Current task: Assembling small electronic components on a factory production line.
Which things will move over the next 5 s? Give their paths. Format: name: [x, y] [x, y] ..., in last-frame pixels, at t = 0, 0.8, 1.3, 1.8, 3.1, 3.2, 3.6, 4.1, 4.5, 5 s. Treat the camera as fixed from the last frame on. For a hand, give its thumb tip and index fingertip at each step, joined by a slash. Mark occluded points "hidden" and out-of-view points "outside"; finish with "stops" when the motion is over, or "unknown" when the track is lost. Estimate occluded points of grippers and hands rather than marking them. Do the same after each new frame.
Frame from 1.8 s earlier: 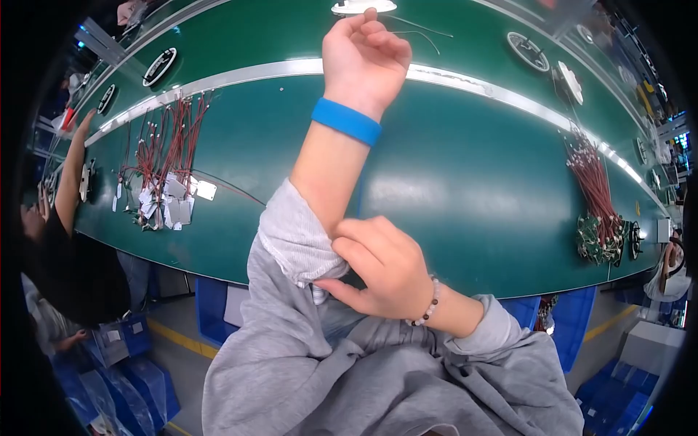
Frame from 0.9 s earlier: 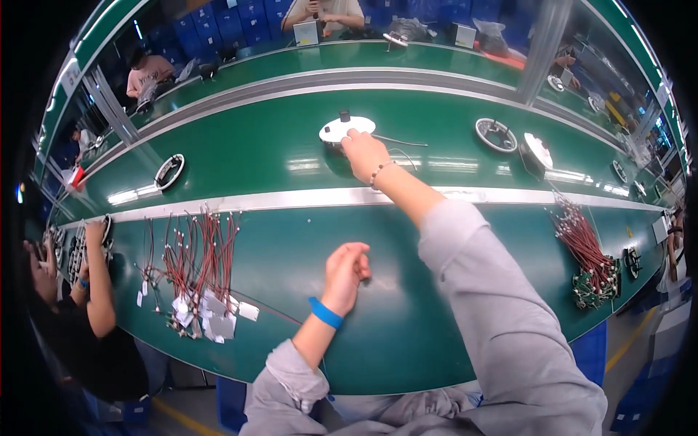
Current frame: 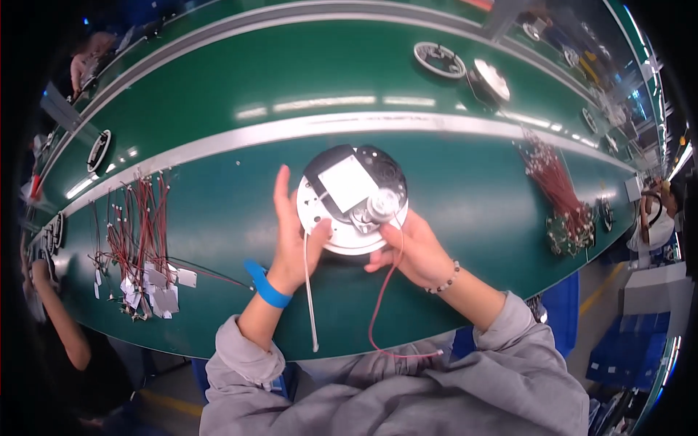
white round motor assembly: [352, 199] [349, 258] [361, 264] [374, 272] [402, 272] [402, 272] [399, 272] [400, 272] stops
left hand: [329, 217]/[288, 168] [339, 227]/[343, 207] [334, 272]/[359, 206] [335, 308]/[330, 279] [384, 240]/[384, 228] [383, 240]/[383, 229] [384, 237]/[389, 228] [382, 238]/[388, 220] [395, 249]/[398, 240] [397, 248]/[400, 239]
right hand: [386, 226]/[374, 209] [351, 295]/[343, 227] [372, 253]/[355, 241] [379, 229]/[365, 225] [458, 242]/[456, 237] [459, 237]/[457, 232] [445, 243]/[445, 237] [449, 254]/[452, 254] [430, 246]/[432, 243] [426, 251]/[428, 246]

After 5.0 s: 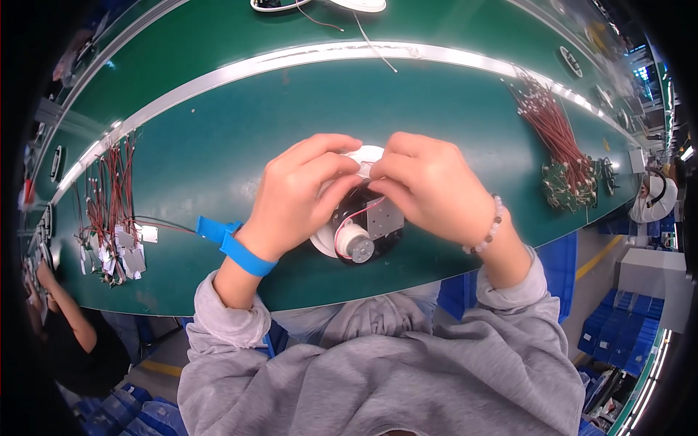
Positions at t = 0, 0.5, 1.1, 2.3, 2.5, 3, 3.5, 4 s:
white round motor assembly: [359, 207] [361, 205] [361, 207] [348, 209] [303, 191] [172, 116] stops
white round motor assembly: [359, 4] [359, 4] [359, 4] [359, 4] [359, 4] [359, 4] [220, 7] [355, 154]
left hand: [350, 179]/[352, 167] [353, 175]/[349, 143] [336, 177]/[356, 162] [232, 128]/[237, 134] [195, 122]/[209, 122] [118, 157]/[129, 144] [107, 167]/[114, 154] [290, 138]/[299, 139]
right hand: [385, 182]/[387, 175] [405, 176]/[404, 173] [367, 172]/[371, 167] [352, 156]/[345, 170] [299, 157]/[300, 157] [175, 70]/[199, 81] [270, 16]/[271, 3] [394, 105]/[378, 115]

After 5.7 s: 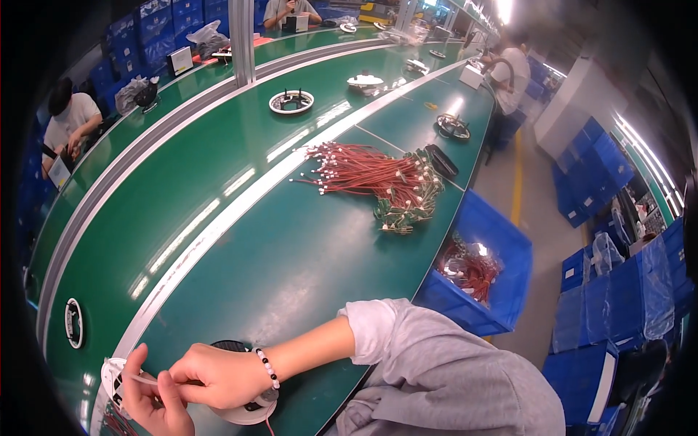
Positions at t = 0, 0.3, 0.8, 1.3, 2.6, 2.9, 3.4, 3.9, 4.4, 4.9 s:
white round motor assembly: [240, 387] [226, 379] [227, 376] [198, 391] [227, 375] [227, 375] [227, 374] [233, 386] [255, 371] [276, 352]
left hand: [151, 373]/[135, 346] [152, 379]/[145, 359] [237, 423]/[215, 411] [228, 402]/[235, 386] [203, 362]/[203, 358] [204, 361]/[203, 358] [190, 362]/[192, 346] [216, 369]/[214, 362] [179, 375]/[181, 376] [164, 397]/[151, 393]
right hand: [178, 394]/[196, 399] [171, 360]/[184, 377] [174, 356]/[176, 362] [177, 372]/[176, 383] [246, 342]/[251, 342] [238, 343]/[240, 342] [224, 361]/[225, 358] [218, 369]/[216, 360] [226, 340]/[230, 344] [243, 329]/[253, 330]

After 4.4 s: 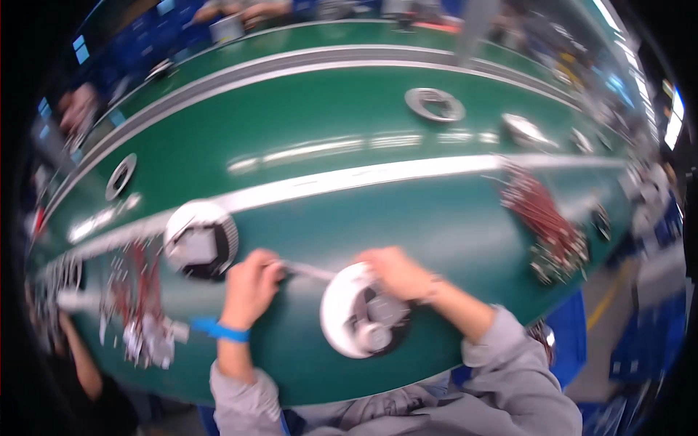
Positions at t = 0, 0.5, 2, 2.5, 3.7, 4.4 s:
white round motor assembly: [365, 310] [398, 307] [393, 306] [396, 301] [397, 323] [397, 323]
red wire harness with white panel and circuit board: hidden hidden [175, 317] [168, 286] [424, 337] [411, 323]
left hand: [279, 262]/[279, 263] [244, 270]/[232, 257] [173, 330]/[171, 311] [166, 295]/[165, 284] [415, 366]/[414, 366] [414, 341]/[421, 351]
right hand: [366, 266]/[360, 271] [391, 268]/[397, 275] [407, 242]/[396, 253] [399, 251]/[394, 260] [420, 279]/[414, 291] [488, 244]/[406, 256]

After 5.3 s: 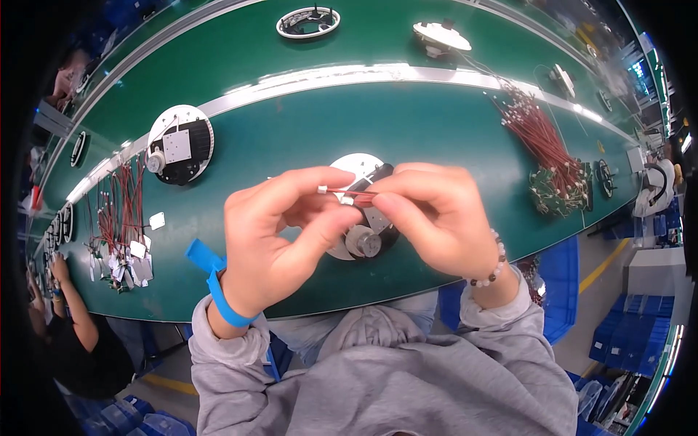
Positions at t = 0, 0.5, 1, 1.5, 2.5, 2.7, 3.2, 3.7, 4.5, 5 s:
red wire harness with white panel and circuit board: [365, 196] [373, 152] [355, 169] [356, 172] [366, 193] [358, 196] [342, 186] [360, 199] [349, 199] [348, 196]
left hand: [345, 205]/[343, 185] [299, 138]/[331, 133] [332, 161]/[346, 168] [321, 197]/[319, 199] [337, 209]/[344, 204] [331, 190]/[340, 199] [332, 192]/[343, 204] [328, 192]/[337, 196] [325, 200]/[343, 198] [314, 197]/[324, 181]
right hand: [381, 203]/[370, 200] [383, 159]/[382, 165] [360, 175]/[364, 176] [368, 177]/[370, 173] [375, 197]/[378, 192] [369, 196]/[373, 191] [360, 189]/[355, 180] [383, 196]/[382, 193] [365, 203]/[370, 203] [365, 201]/[366, 199]

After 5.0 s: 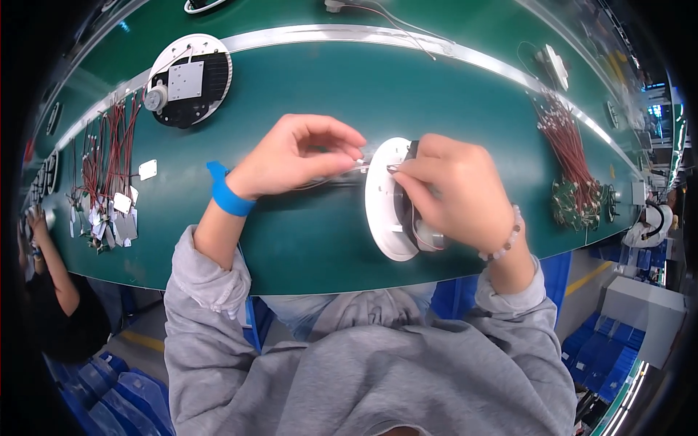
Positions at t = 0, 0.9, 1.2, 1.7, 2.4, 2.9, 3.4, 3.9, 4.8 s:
white round motor assembly: [404, 201] [418, 210] [434, 200] [436, 221] [57, 174] [60, 183] [63, 169] stops
white round motor assembly: outside outside outside outside outside outside outside [372, 102] [388, 147]
red wire harness with white panel and circuit board: [390, 169] [373, 169] [353, 158] [345, 174] hidden hidden hidden hidden hidden
left hand: [350, 163]/[362, 146] [280, 145]/[288, 138] [242, 137]/[246, 133] [438, 186]/[426, 175] [63, 181]/[60, 187] [92, 153]/[80, 148] [218, 14]/[224, 3] [362, 86]/[353, 82] [360, 161]/[359, 143]
right hand: [411, 179]/[412, 177] [419, 157]/[405, 160] [435, 152]/[420, 154] [436, 151]/[433, 152] [408, 150]/[406, 161] [402, 156]/[402, 163] [397, 153]/[394, 160] [416, 157]/[439, 83] [491, 29]/[422, 81]

